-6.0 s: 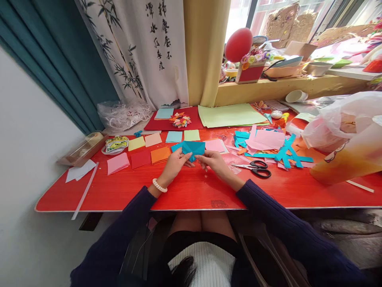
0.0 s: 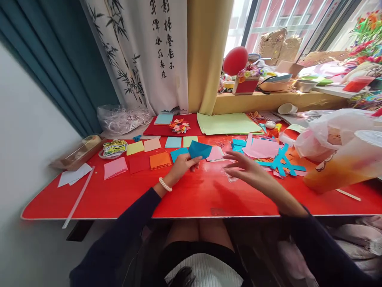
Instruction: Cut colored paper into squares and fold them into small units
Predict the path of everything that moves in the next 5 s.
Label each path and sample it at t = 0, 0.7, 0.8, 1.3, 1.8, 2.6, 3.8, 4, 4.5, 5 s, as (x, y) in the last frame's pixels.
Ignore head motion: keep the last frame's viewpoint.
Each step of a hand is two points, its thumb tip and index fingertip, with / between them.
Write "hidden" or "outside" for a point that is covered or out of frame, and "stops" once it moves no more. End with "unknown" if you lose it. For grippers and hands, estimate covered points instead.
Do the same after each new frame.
left hand: (201, 158)/(198, 166) (197, 154)/(192, 158) (195, 153)/(191, 157) (193, 151)/(191, 153) (194, 153)/(191, 150) (194, 157)/(193, 157) (196, 157)/(196, 159) stops

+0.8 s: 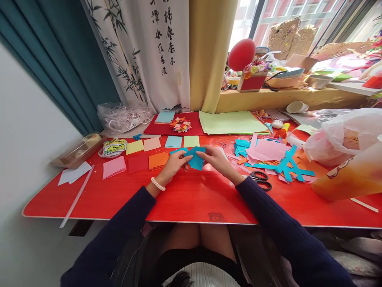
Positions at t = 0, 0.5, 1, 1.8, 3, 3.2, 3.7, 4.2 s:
teal folded origami paper: (196, 158) (193, 153) stops
left hand: (195, 155)/(190, 159) (192, 153)/(190, 154) (193, 154)/(191, 151) (193, 159)/(192, 158) (195, 159)/(195, 161) stops
right hand: (200, 153)/(196, 151) (201, 161)/(193, 163) (196, 157)/(196, 157) (196, 156)/(198, 158) (197, 155)/(199, 147) (196, 157)/(197, 161) (195, 157)/(198, 164) (198, 153)/(200, 162)

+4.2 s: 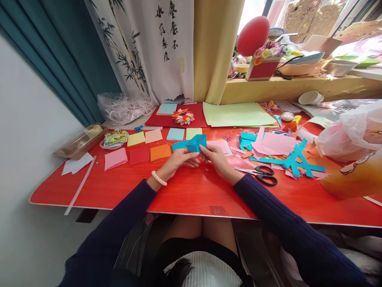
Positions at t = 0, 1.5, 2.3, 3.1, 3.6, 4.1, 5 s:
teal folded origami paper: (196, 143) (195, 152) (193, 144) (200, 167) (200, 172) (199, 172) (197, 168)
left hand: (200, 151)/(198, 153) (195, 148)/(195, 143) (189, 144)/(186, 145) (197, 163)/(196, 157) (196, 177)/(198, 170) (194, 180)/(196, 174) (195, 174)/(195, 176)
right hand: (200, 146)/(202, 155) (200, 148)/(198, 146) (197, 149)/(194, 148) (200, 157)/(200, 157) (207, 171)/(200, 170) (207, 180)/(200, 173) (206, 171)/(198, 170)

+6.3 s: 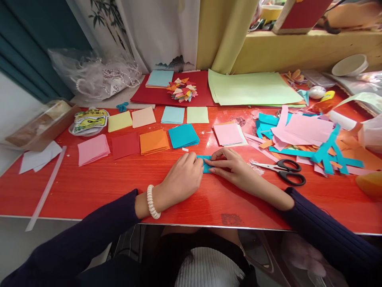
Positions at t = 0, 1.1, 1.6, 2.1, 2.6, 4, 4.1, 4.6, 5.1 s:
teal folded origami paper: (206, 164) (205, 164) (202, 164) (202, 164) (204, 165) (198, 166) stops
left hand: (203, 169)/(198, 172) (201, 168)/(198, 170) (196, 173)/(199, 173) (186, 178)/(198, 177) (196, 183)/(207, 178) (195, 169)/(189, 174) (195, 167)/(188, 174) (194, 165)/(188, 172) (193, 164)/(188, 172)
right hand: (212, 168)/(203, 165) (210, 169)/(204, 164) (210, 169)/(204, 163) (211, 168)/(204, 163) (212, 166)/(209, 162) (205, 166)/(206, 169) (204, 165)/(206, 169) (205, 166)/(210, 168) (204, 162)/(210, 167)

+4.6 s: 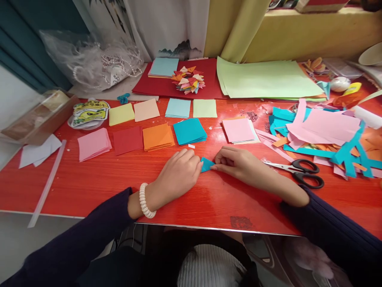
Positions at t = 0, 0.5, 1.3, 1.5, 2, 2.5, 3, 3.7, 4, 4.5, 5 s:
teal folded origami paper: (207, 164) (206, 164) (206, 163) (206, 163) (208, 163) (206, 163) (204, 163) (203, 162) (204, 165) (213, 150) (222, 158)
left hand: (202, 163)/(195, 171) (200, 162)/(194, 170) (200, 163)/(193, 170) (200, 162)/(192, 170) (199, 163)/(192, 170) (199, 164)/(193, 170) (189, 173)/(202, 170) (197, 179)/(192, 175) (202, 172)/(203, 165) (210, 153)/(208, 146) (216, 161)/(210, 164)
right hand: (213, 165)/(218, 167) (212, 160)/(218, 165) (222, 182)/(208, 175) (222, 182)/(210, 173) (226, 175)/(213, 164) (220, 183)/(207, 174) (220, 182)/(207, 174) (223, 167)/(216, 159) (212, 170)/(203, 159) (218, 155)/(213, 154) (225, 154)/(223, 162)

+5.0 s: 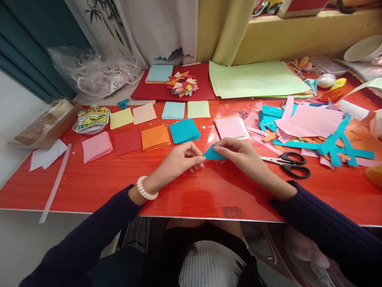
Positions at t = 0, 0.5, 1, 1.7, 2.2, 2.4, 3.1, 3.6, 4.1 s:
teal folded origami paper: (213, 153) (202, 165) (204, 166) (202, 165) stops
left hand: (207, 156)/(202, 159) (201, 162)/(199, 163) (204, 164)/(205, 162) (198, 169)/(202, 169) (198, 171)/(199, 170) (198, 171)/(199, 170) (197, 170)/(196, 171) (195, 170)/(197, 169) (188, 171)/(196, 165)
right hand: (214, 149)/(215, 156) (211, 161)/(208, 160) (208, 161)/(208, 163) (209, 168)/(205, 167) (212, 169)/(205, 167) (211, 169)/(206, 169) (212, 171)/(206, 171) (210, 173)/(206, 170) (212, 172)/(209, 170)

